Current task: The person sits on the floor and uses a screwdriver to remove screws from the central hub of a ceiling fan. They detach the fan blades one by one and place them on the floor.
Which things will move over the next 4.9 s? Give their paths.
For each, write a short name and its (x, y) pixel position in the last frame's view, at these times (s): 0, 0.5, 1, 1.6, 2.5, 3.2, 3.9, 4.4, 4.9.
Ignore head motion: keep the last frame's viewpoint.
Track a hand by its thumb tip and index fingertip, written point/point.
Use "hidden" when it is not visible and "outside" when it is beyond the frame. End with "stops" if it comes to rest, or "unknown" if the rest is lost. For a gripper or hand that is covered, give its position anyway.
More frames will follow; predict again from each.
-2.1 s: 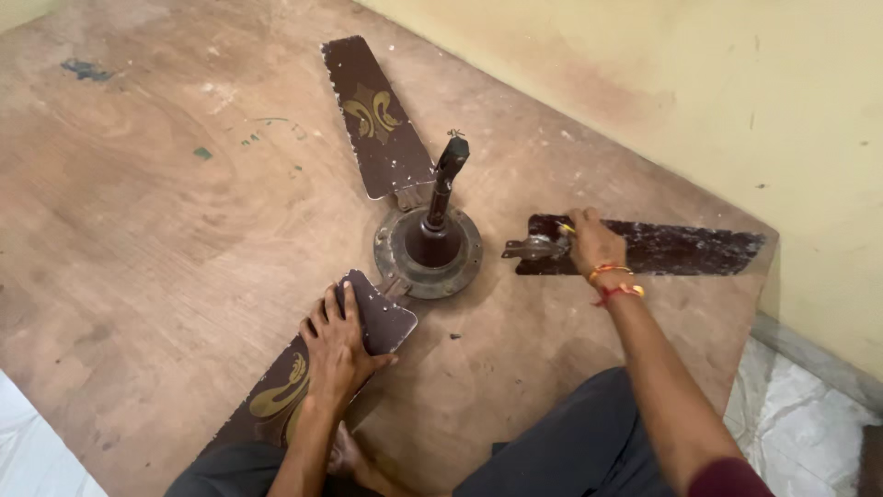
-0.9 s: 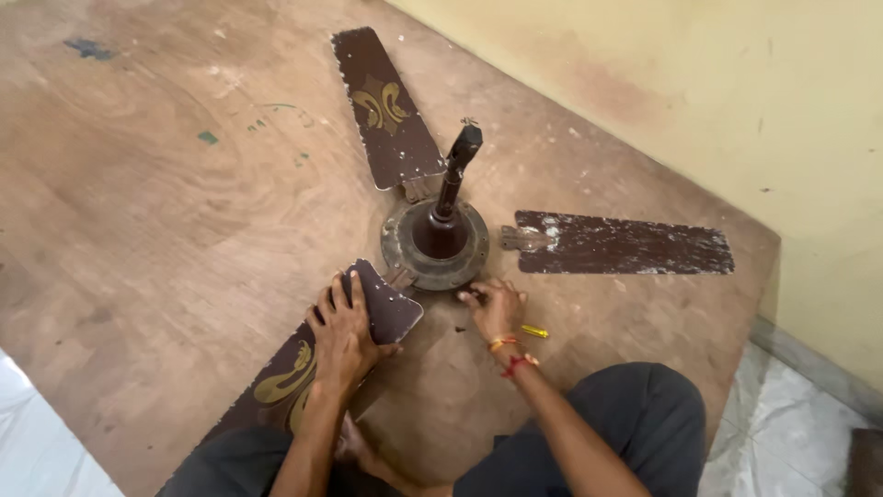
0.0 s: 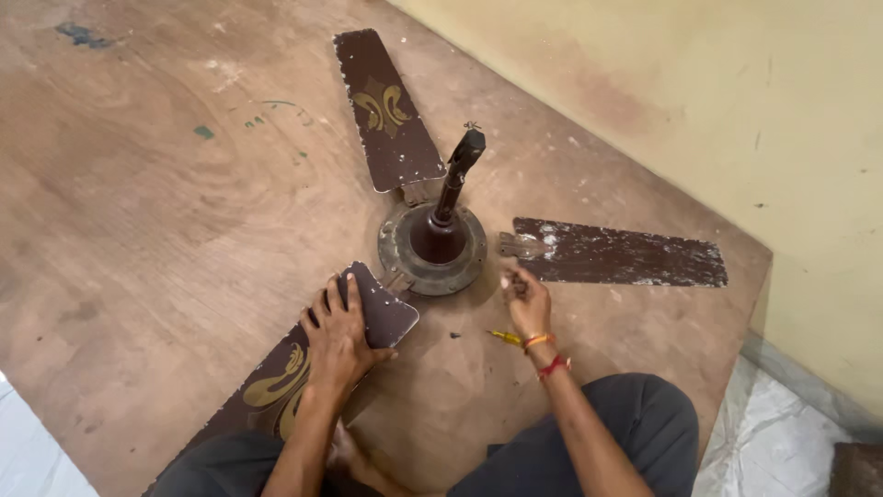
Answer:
small dark screw: (513, 280) (490, 258) (485, 255) (484, 256) hidden hidden hidden hidden hidden
right hand: (503, 280)/(505, 272) (485, 258)/(489, 249) (486, 259)/(485, 249) (494, 258)/(482, 252) (478, 249)/(489, 256) (474, 254)/(493, 271) (481, 261)/(493, 253) (481, 260)/(492, 254) (458, 335)/(460, 322)

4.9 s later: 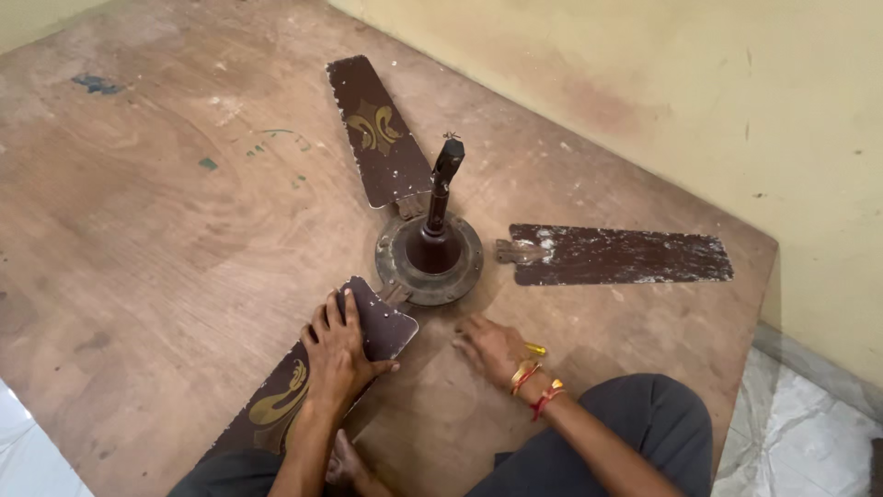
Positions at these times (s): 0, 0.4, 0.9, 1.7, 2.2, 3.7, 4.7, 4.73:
yellow screwdriver: (533, 348) (533, 348) (533, 348) (533, 348) (533, 348) (514, 335) (499, 259) (499, 259)
small dark screw: (457, 344) (455, 344) (485, 250) (480, 248) hidden hidden hidden hidden
right hand: (458, 343)/(459, 330) (459, 348)/(456, 342) (489, 253)/(486, 247) (489, 249)/(481, 246) (472, 244)/(481, 247) (522, 342)/(520, 330) (506, 257)/(499, 246) (505, 258)/(499, 247)

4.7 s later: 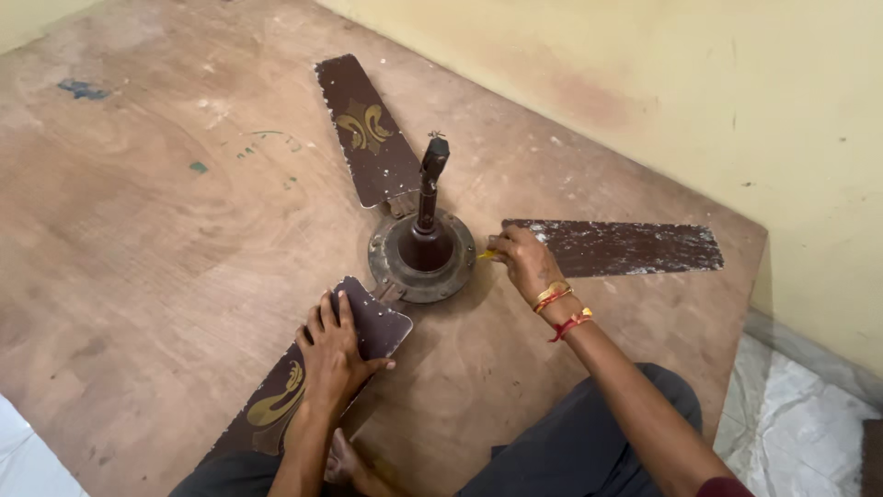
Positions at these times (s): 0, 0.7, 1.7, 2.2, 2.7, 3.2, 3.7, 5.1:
right hand: (496, 254)/(489, 243) (491, 257)/(482, 243) (476, 242)/(474, 212) (474, 240)/(473, 215) (483, 241)/(482, 212) (478, 238)/(472, 213) (470, 242)/(467, 217) (475, 246)/(474, 221)

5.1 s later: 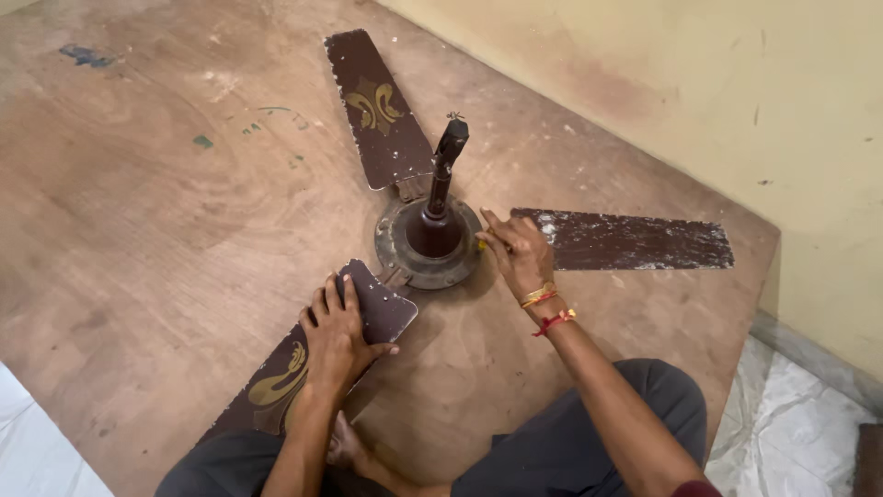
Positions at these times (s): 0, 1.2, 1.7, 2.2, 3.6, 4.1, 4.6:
yellow screwdriver: (483, 243) (483, 244) (487, 241) (505, 228) (487, 224) stops
right hand: (483, 235)/(484, 210) (485, 234)/(481, 215) (485, 230)/(484, 221) (507, 220)/(513, 212) (484, 214)/(485, 194) (485, 213)/(487, 195) (489, 208)/(492, 182)

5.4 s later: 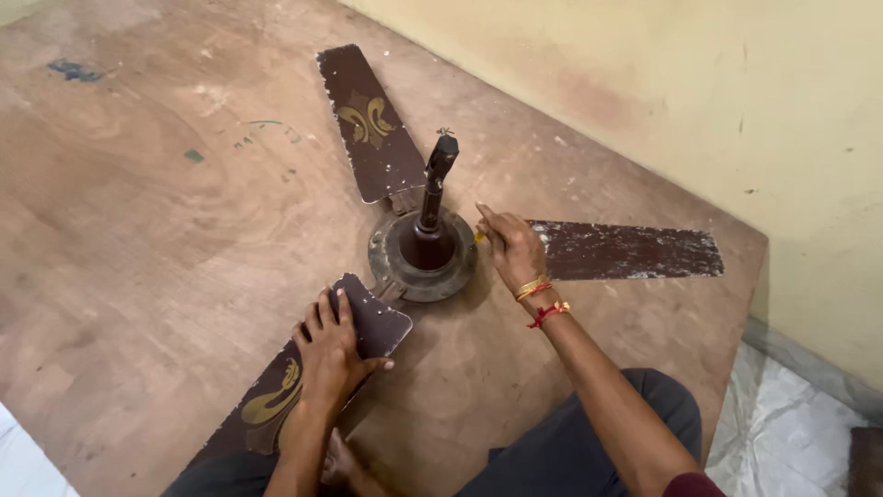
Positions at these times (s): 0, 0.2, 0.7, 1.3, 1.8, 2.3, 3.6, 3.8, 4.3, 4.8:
right hand: (478, 225)/(476, 201) (478, 223)/(476, 203) (480, 226)/(475, 205) (478, 222)/(477, 200) (481, 226)/(477, 206) (481, 232)/(485, 214) (489, 238)/(492, 226) (496, 240)/(490, 229) (494, 234)/(488, 233) (496, 242)/(499, 224)

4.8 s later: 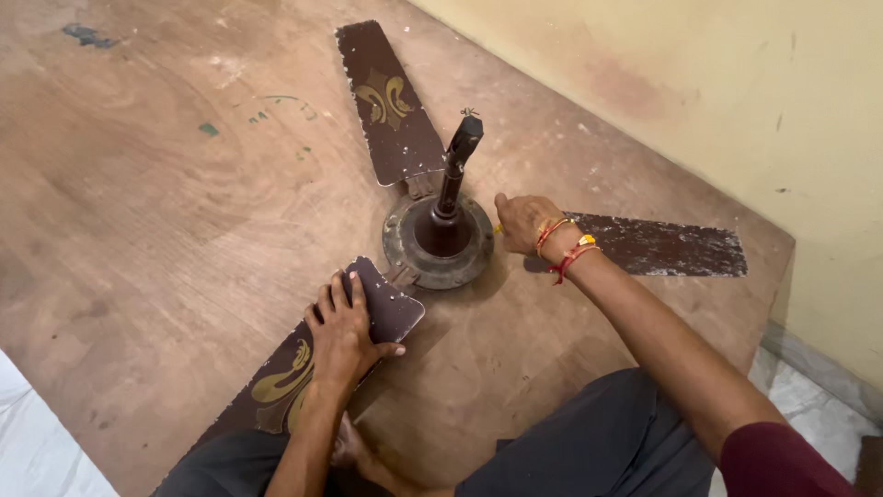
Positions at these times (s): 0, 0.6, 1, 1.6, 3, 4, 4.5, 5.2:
ceiling fan with two brown blades: (439, 240) (439, 240) (437, 244) (438, 243) (441, 237) (439, 271) (449, 282) (443, 286)
yellow screwdriver: (499, 228) hidden hidden (502, 188) hidden (481, 294) (467, 339) (498, 263)
left hand: (403, 356)/(349, 275) (402, 356)/(350, 276) (402, 356)/(349, 277) (400, 356)/(356, 278) (510, 190)/(467, 147) (438, 201)/(436, 184) (445, 202)/(444, 200) (461, 207)/(455, 213)
right hand: (508, 229)/(511, 211) (505, 225)/(506, 227) (495, 220)/(501, 217) (467, 205)/(492, 193) (480, 217)/(476, 207) (466, 291)/(469, 316) (446, 337)/(453, 362) (505, 258)/(508, 252)

